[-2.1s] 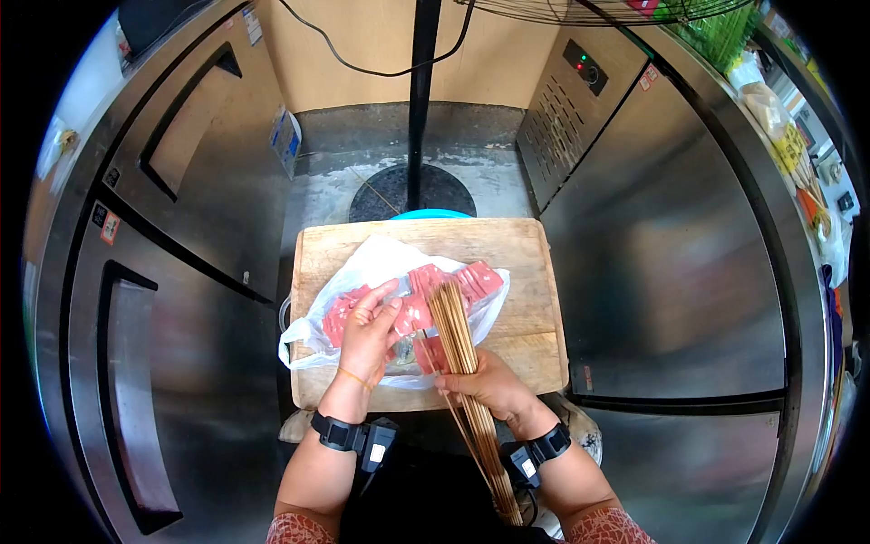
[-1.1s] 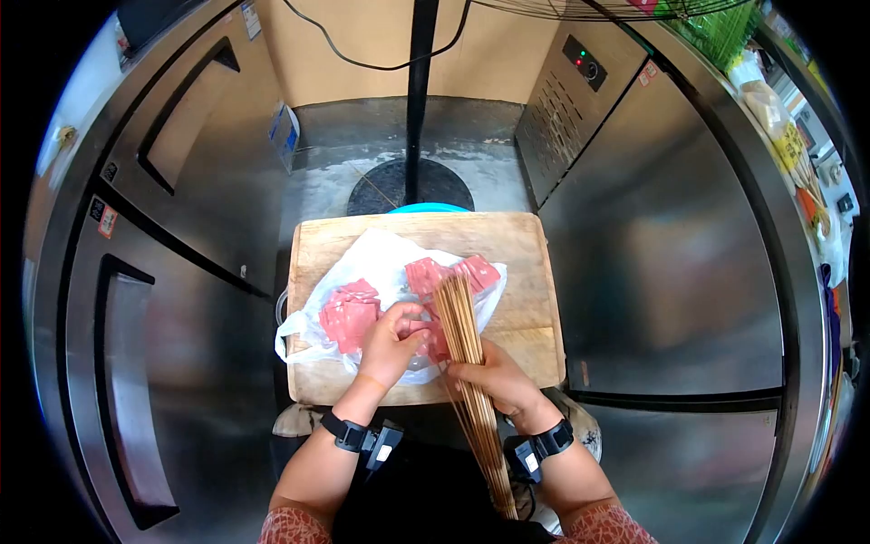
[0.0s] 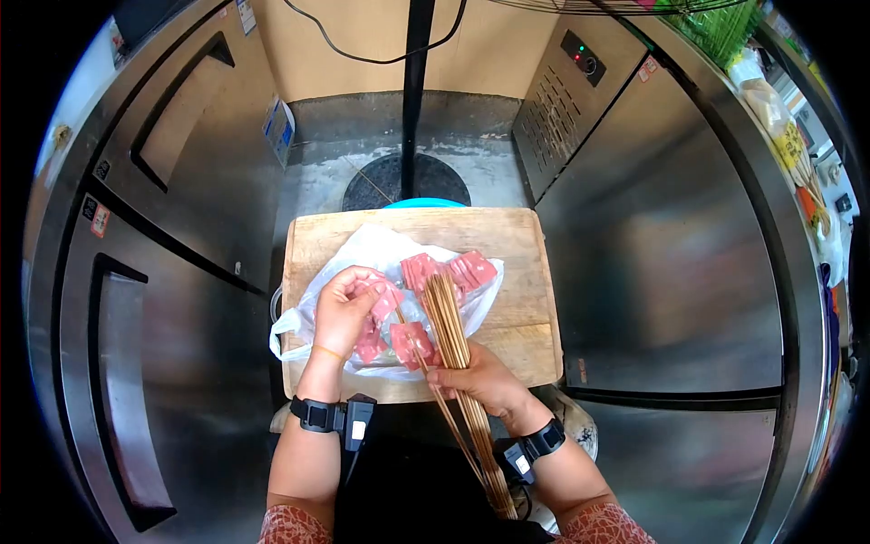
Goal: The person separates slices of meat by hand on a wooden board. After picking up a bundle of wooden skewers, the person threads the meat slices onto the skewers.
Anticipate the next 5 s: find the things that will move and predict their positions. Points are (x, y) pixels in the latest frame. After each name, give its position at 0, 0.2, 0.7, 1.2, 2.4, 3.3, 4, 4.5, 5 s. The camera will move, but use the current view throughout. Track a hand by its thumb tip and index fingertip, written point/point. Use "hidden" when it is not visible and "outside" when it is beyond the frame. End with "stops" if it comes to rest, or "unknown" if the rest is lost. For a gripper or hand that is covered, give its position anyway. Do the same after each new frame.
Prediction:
pink meat slice: (382, 296) (381, 294) (382, 287) (375, 284) (395, 303) (419, 341) (424, 338) (420, 338) hidden
pink meat slice: hidden hidden hidden hidden hidden hidden hidden (349, 303) (367, 292)
left hand: (382, 288)/(380, 280) (380, 284)/(377, 270) (372, 283)/(369, 272) (368, 276)/(366, 271) (387, 294)/(392, 283) (393, 317)/(387, 300) (355, 318)/(355, 300) (352, 310)/(354, 301) (364, 291)/(363, 275)
right hand: (431, 374)/(434, 363) (426, 379)/(426, 364) (425, 377)/(425, 364) (421, 378)/(424, 365) (428, 375)/(429, 359) (442, 372)/(431, 346) (436, 373)/(433, 339) (431, 374)/(430, 348) (420, 386)/(412, 344)

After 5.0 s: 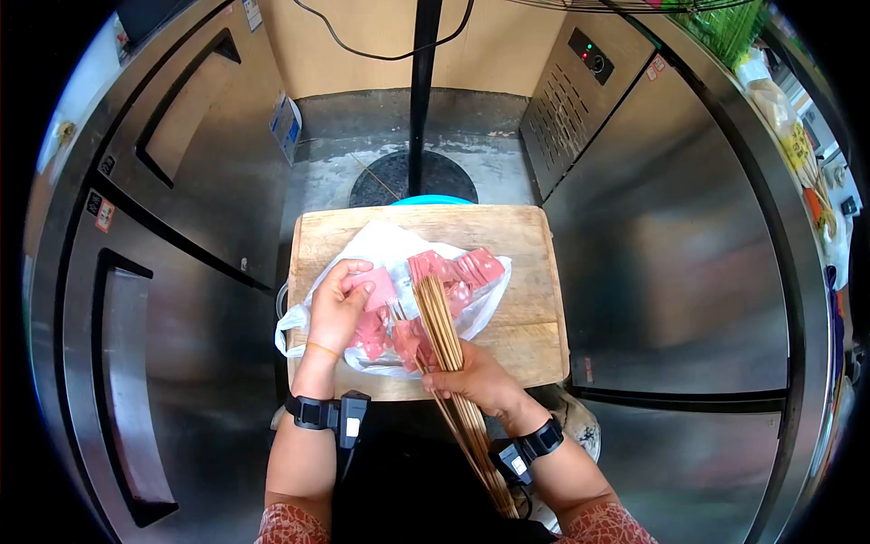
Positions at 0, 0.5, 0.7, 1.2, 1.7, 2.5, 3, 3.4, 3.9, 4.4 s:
bundle of wooden skewers: (458, 386) (459, 387) (459, 386) (463, 385) (466, 385) (473, 386) (474, 387) (478, 386) (474, 384) (466, 386)
pink meat slice: (374, 288) (387, 296) (391, 299) (398, 308) (404, 305) (434, 332) (431, 334) hidden hidden hidden
pink meat slice: hidden hidden hidden hidden hidden hidden hidden (356, 299) (391, 291) (391, 280)
left hand: (371, 287)/(369, 271) (385, 292)/(386, 283) (388, 292)/(391, 282) (395, 295)/(401, 291) (398, 295)/(401, 284) (431, 330)/(436, 322) (357, 319)/(349, 298) (361, 312)/(358, 301) (382, 280)/(379, 276) (386, 273)/(385, 263)
right hand: (426, 383)/(418, 341) (426, 382)/(419, 339) (426, 381)/(419, 338) (432, 380)/(425, 337) (433, 378)/(432, 343) (449, 371)/(445, 346) (452, 366)/(442, 341) (448, 365)/(444, 341) (442, 370)/(440, 338) (432, 375)/(433, 348)

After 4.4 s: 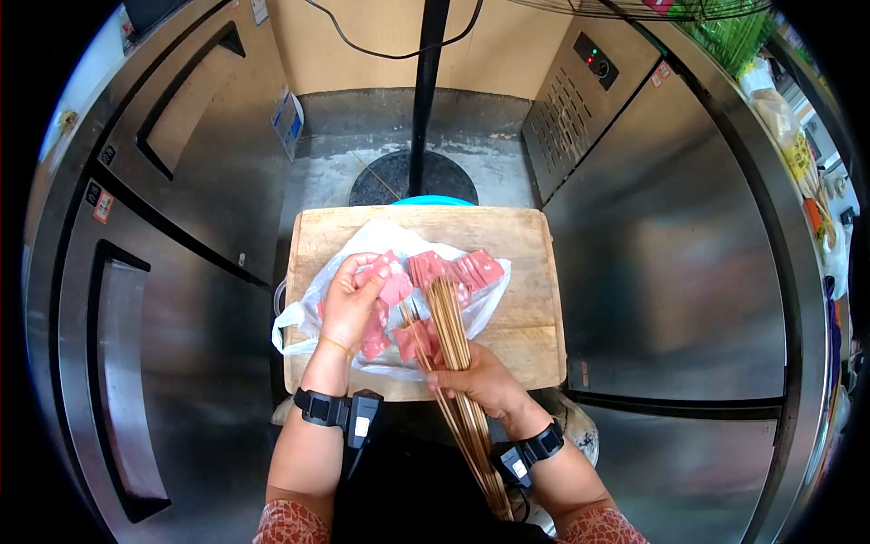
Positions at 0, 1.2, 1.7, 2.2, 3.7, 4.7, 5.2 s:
pink meat slice: (390, 280) (396, 299) (403, 313) (405, 305) (419, 337) hidden hidden
left hand: (386, 272)/(385, 263) (396, 289)/(402, 280) (401, 297)/(408, 288) (399, 297)/(405, 286) (350, 321)/(343, 307) (395, 284)/(390, 265) (395, 284)/(395, 270)

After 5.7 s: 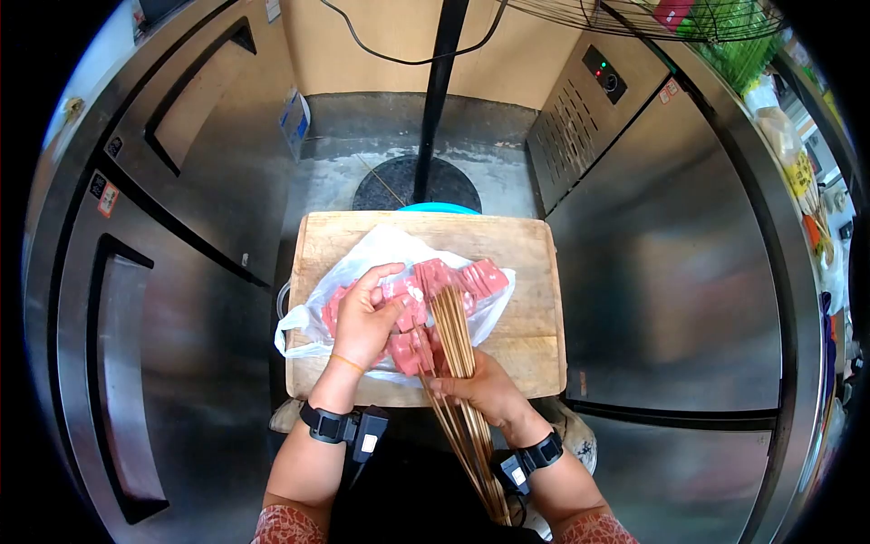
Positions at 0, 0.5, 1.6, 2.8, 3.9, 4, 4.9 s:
pink meat slice: (406, 302) (420, 322) (438, 343) hidden hidden hidden hidden
pink meat slice: hidden hidden hidden (330, 306) (413, 291) (423, 298) (430, 326)
left hand: (406, 297)/(410, 284) (415, 307)/(421, 301) (434, 336)/(439, 325) (331, 309)/(325, 308) (416, 298)/(416, 289) (419, 303)/(422, 293) (424, 309)/(429, 308)
right hand: (432, 383)/(431, 346) (438, 383)/(435, 355) (445, 383)/(444, 358) (456, 374)/(453, 367) (442, 374)/(447, 366) stops

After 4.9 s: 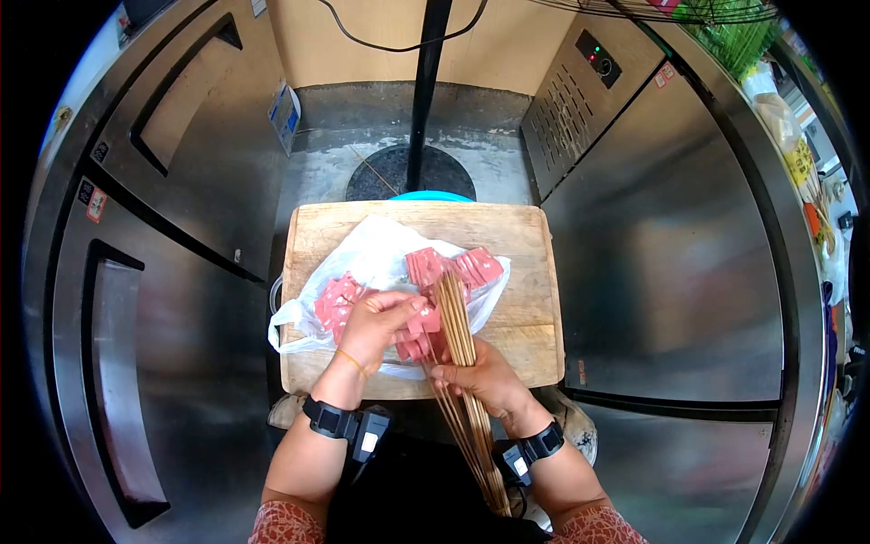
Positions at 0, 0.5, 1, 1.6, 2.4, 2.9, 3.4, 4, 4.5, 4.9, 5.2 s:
pink meat slice: (423, 317) (421, 313) (434, 341) hidden hidden hidden hidden hidden hidden hidden hidden
pink meat slice: hidden hidden hidden hidden (375, 288) (391, 281) (399, 292) (407, 305) (410, 306) (428, 333) (428, 335)
left hand: (416, 300)/(421, 299) (412, 299)/(418, 288) (430, 332)/(431, 321) (343, 326)/(333, 302) (375, 289)/(369, 273) (396, 285)/(396, 272) (397, 294)/(402, 277) (399, 291)/(407, 284) (400, 290)/(407, 278) (425, 323)/(430, 312) (425, 328)/(421, 311)
right hand: (435, 369)/(443, 359) (434, 369)/(441, 357) (444, 362)/(443, 332) (443, 365)/(436, 341) (435, 359)/(433, 343) (433, 369)/(430, 344) (429, 367)/(430, 345) (432, 368)/(432, 328) (432, 367)/(433, 330) (435, 364)/(436, 335) (444, 361)/(445, 337)

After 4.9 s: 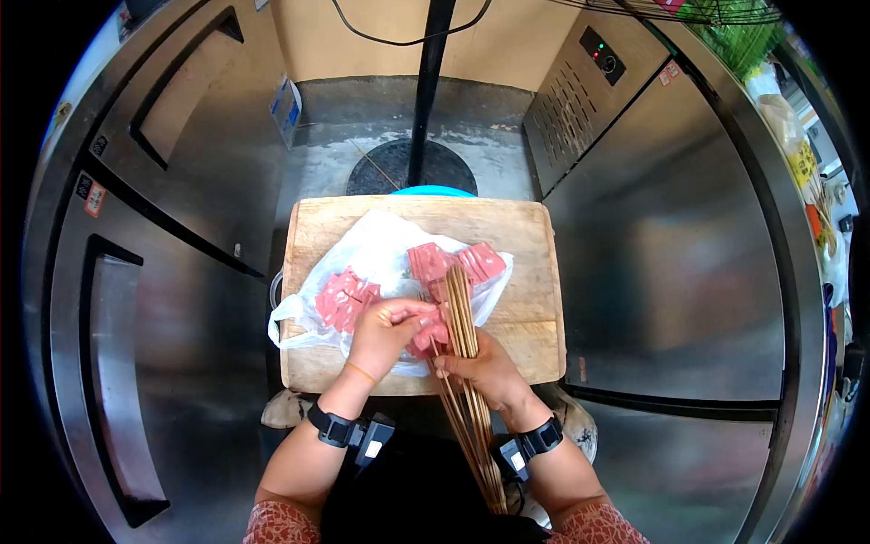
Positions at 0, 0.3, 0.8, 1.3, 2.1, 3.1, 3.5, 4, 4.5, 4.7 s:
pink meat slice: hidden hidden hidden (357, 292) (396, 283) (414, 304) (410, 296) (431, 333) (422, 334) (421, 334)
left hand: (427, 318)/(432, 308) (427, 324)/(423, 307) (344, 318)/(335, 294) (358, 290)/(355, 289) (396, 281)/(390, 275) (404, 290)/(411, 284) (405, 291)/(411, 280) (426, 328)/(433, 319) (357, 314)/(347, 288) (355, 325)/(342, 294)

